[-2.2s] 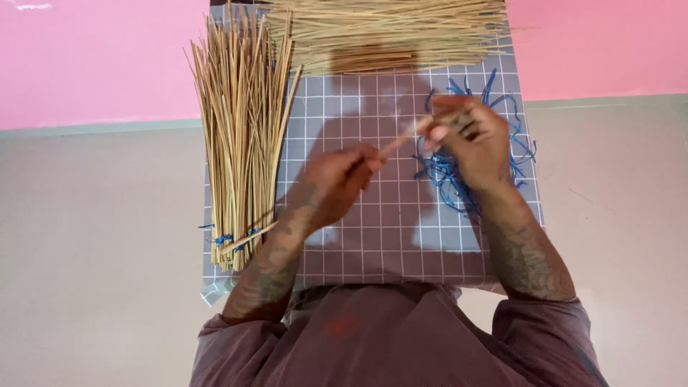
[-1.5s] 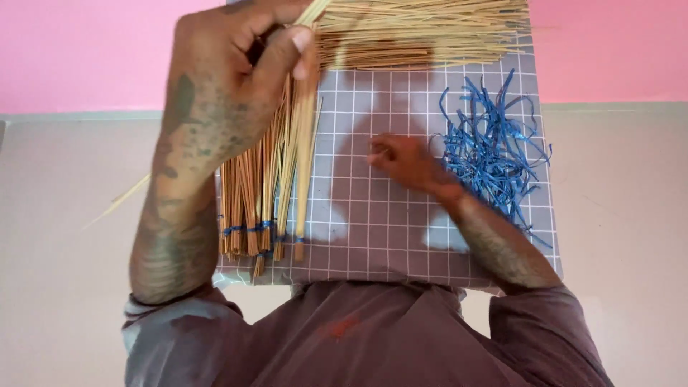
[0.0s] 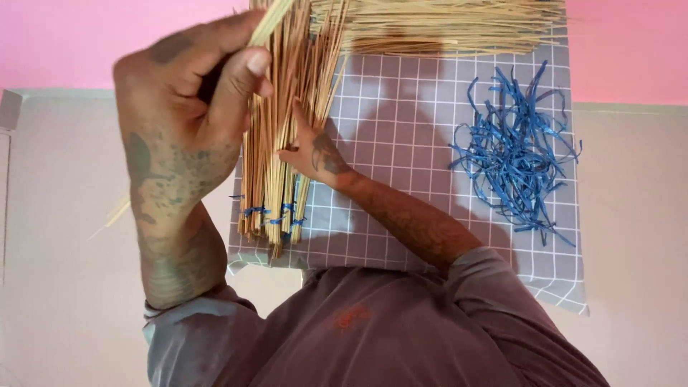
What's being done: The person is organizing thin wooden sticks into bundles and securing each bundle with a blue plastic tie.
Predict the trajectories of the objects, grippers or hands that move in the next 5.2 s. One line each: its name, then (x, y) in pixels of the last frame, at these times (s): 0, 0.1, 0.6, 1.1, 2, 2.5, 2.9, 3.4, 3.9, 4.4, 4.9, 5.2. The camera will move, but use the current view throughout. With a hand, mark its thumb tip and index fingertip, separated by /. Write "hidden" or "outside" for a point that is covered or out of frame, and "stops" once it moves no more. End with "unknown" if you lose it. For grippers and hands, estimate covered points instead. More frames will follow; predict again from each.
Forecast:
stick bundle with blue tie: (310, 134) (309, 133) (318, 131) (320, 117) (320, 117) (320, 117) (320, 117) (320, 117) (320, 117) hidden hidden hidden
gathered bunch of thin sticks: (204, 108) (220, 92) (271, 62) (252, 146) (329, 199) (337, 200) (339, 200) (346, 206) (348, 173) (376, 73) (406, 29) (417, 11)
small handful of thin sticks: hidden hidden hidden hidden outside outside outside outside outside (429, 64) (449, 38) (461, 26)
left hand: (262, 49)/(265, 10) (272, 50)/(277, 14) (332, 13)/outside (320, 110)/(326, 99) (365, 169)/(381, 146) (372, 165)/(386, 147) (372, 162)/(386, 149) (381, 165)/(394, 151) (372, 135)/(388, 126) (410, 51)/(410, 37) (446, 7)/(446, 9) outside
right hand: (275, 155)/(295, 99) (278, 153)/(296, 100) (297, 146)/(307, 101) (430, 7)/outside outside outside outside outside outside (429, 84)/(427, 95) (441, 56)/(437, 68) (454, 40)/(444, 55)

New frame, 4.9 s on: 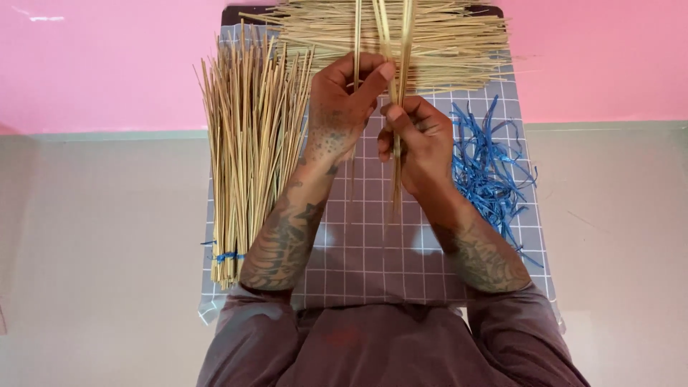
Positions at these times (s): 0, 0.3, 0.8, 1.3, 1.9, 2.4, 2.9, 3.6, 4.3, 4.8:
gathered bunch of thin sticks: (356, 86) (364, 70) (360, 63) (361, 63) stops
small handful of thin sticks: (397, 91) (406, 82) (409, 75) (406, 74) (414, 78) (414, 87) (422, 81) (403, 74) (421, 79) (416, 78)
wide flat wooden stick: hidden hidden (439, 64) (468, 90) (476, 93) (484, 103) (485, 104) (496, 108) (505, 116) (501, 121)
left hand: (389, 67)/(391, 68) (397, 53)/(400, 57) (390, 56)/(390, 58) (394, 50)/(391, 47) (386, 36)/(386, 51) (396, 34)/(403, 47) (399, 40)/(408, 63) (412, 53)/(410, 56) (402, 44)/(422, 57) (384, 41)/(407, 54)
right hand: (391, 107)/(390, 117) (401, 93)/(395, 105) (402, 95)/(392, 100) (401, 98)/(392, 110) (412, 101)/(394, 109) (403, 106)/(392, 111) (411, 104)/(398, 116) (397, 113)/(397, 110) (419, 104)/(412, 114) (410, 109)/(408, 117)

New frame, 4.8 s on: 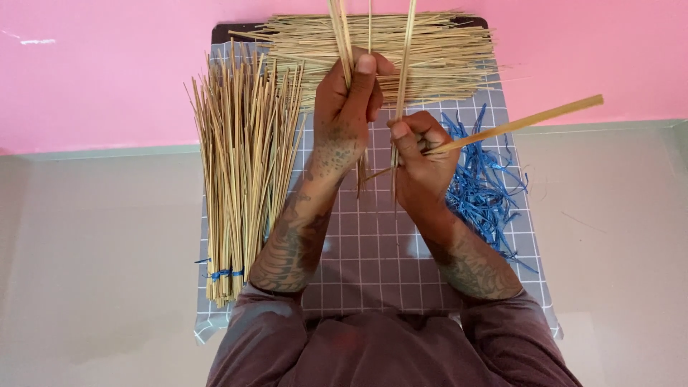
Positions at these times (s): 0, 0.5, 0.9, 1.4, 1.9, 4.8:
gathered bunch of thin sticks: (350, 84) (358, 91) (352, 91) (358, 91) (354, 86) (431, 97)
wide flat wooden stick: (486, 134) (481, 129) (485, 127) (483, 133) (494, 119) hidden
left hand: (367, 62)/(391, 72) (397, 70)/(399, 68) (383, 67)/(398, 71) (398, 65)/(399, 78) (369, 64)/(383, 109) (444, 99)/(455, 126)
right hand: (397, 124)/(395, 132) (394, 128)/(393, 133) (402, 124)/(401, 131) (390, 132)/(391, 136) (463, 120)/(426, 109) unknown

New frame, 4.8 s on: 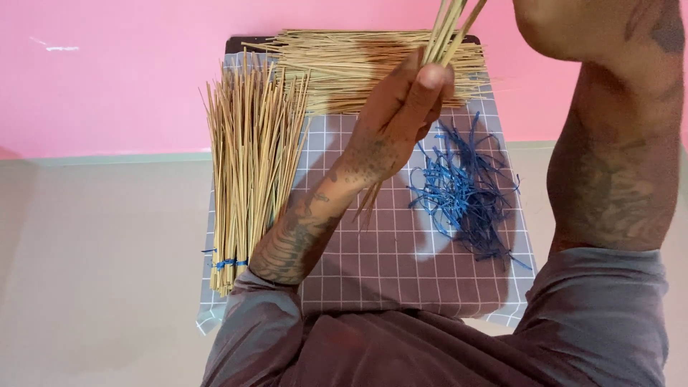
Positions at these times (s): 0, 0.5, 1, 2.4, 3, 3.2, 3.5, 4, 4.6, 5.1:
gathered bunch of thin sticks: (425, 75) (442, 61) (296, 60) (369, 213) (382, 211) stops
left hand: (435, 73)/(445, 104) (467, 28)/outside (266, 41)/(302, 24) (324, 168)/(335, 179) (346, 160)/(356, 169) stops

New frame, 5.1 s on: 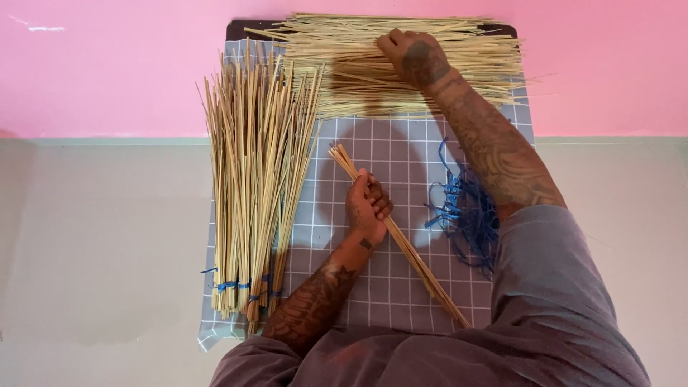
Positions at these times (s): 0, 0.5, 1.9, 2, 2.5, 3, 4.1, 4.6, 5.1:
gathered bunch of thin sticks: (397, 234) (396, 234) (394, 233) (391, 231) (374, 223) (356, 234) (392, 246) (391, 234) (391, 229)
small handful of thin sticks: (409, 45) (426, 33) (474, 15) (480, 13) (488, 90) (654, 41) (515, 133) (389, 207) (383, 208)
left hand: (363, 171)/(373, 182) (365, 171)/(374, 182) (366, 167)/(371, 176) (359, 162)/(369, 161) (336, 160)/(350, 143) (331, 180)/(335, 172) (389, 185)/(406, 176) (369, 147)/(398, 156) (375, 148)/(399, 150)
right hand: (396, 50)/(384, 43) (391, 46)/(393, 17) unknown

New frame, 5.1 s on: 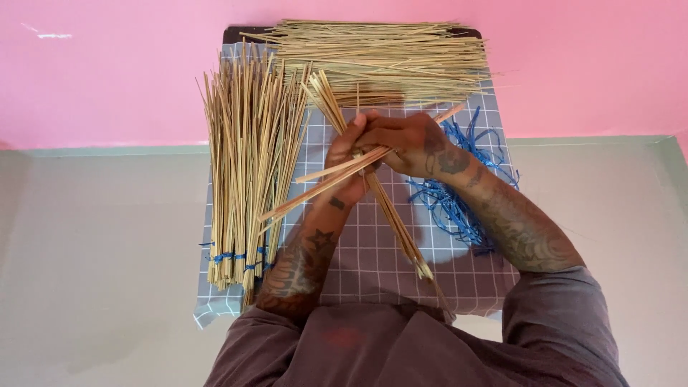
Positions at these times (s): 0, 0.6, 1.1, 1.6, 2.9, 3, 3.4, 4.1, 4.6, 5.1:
gathered bunch of thin sticks: (375, 188) (383, 195) (380, 194) (371, 183) (391, 200) (395, 200) (386, 174) (364, 173) (353, 170) (357, 165)
small handful of thin sticks: (365, 159) (363, 138) (515, 79) (548, 104) (550, 89) (540, 78) (532, 113) (483, 130) (434, 155) (410, 177)
left hand: (358, 114)/(379, 117) (354, 118)/(382, 149) (384, 128)/(384, 131) (349, 119)/(367, 131) (385, 124)/(396, 138) (393, 116)/(410, 131) (384, 107)/(395, 122) (366, 104)/(376, 110) (357, 102)/(364, 106) (364, 101)/(366, 103)
right hand: (369, 147)/(360, 142) (374, 136)/(368, 132) (543, 47)/(506, 61) (646, 67)/(601, 68) (479, 96)/(453, 105) (441, 109)/(423, 113) (452, 107)/(412, 117) (405, 128)/(406, 108) (404, 141)/(407, 154) (393, 141)/(387, 154)

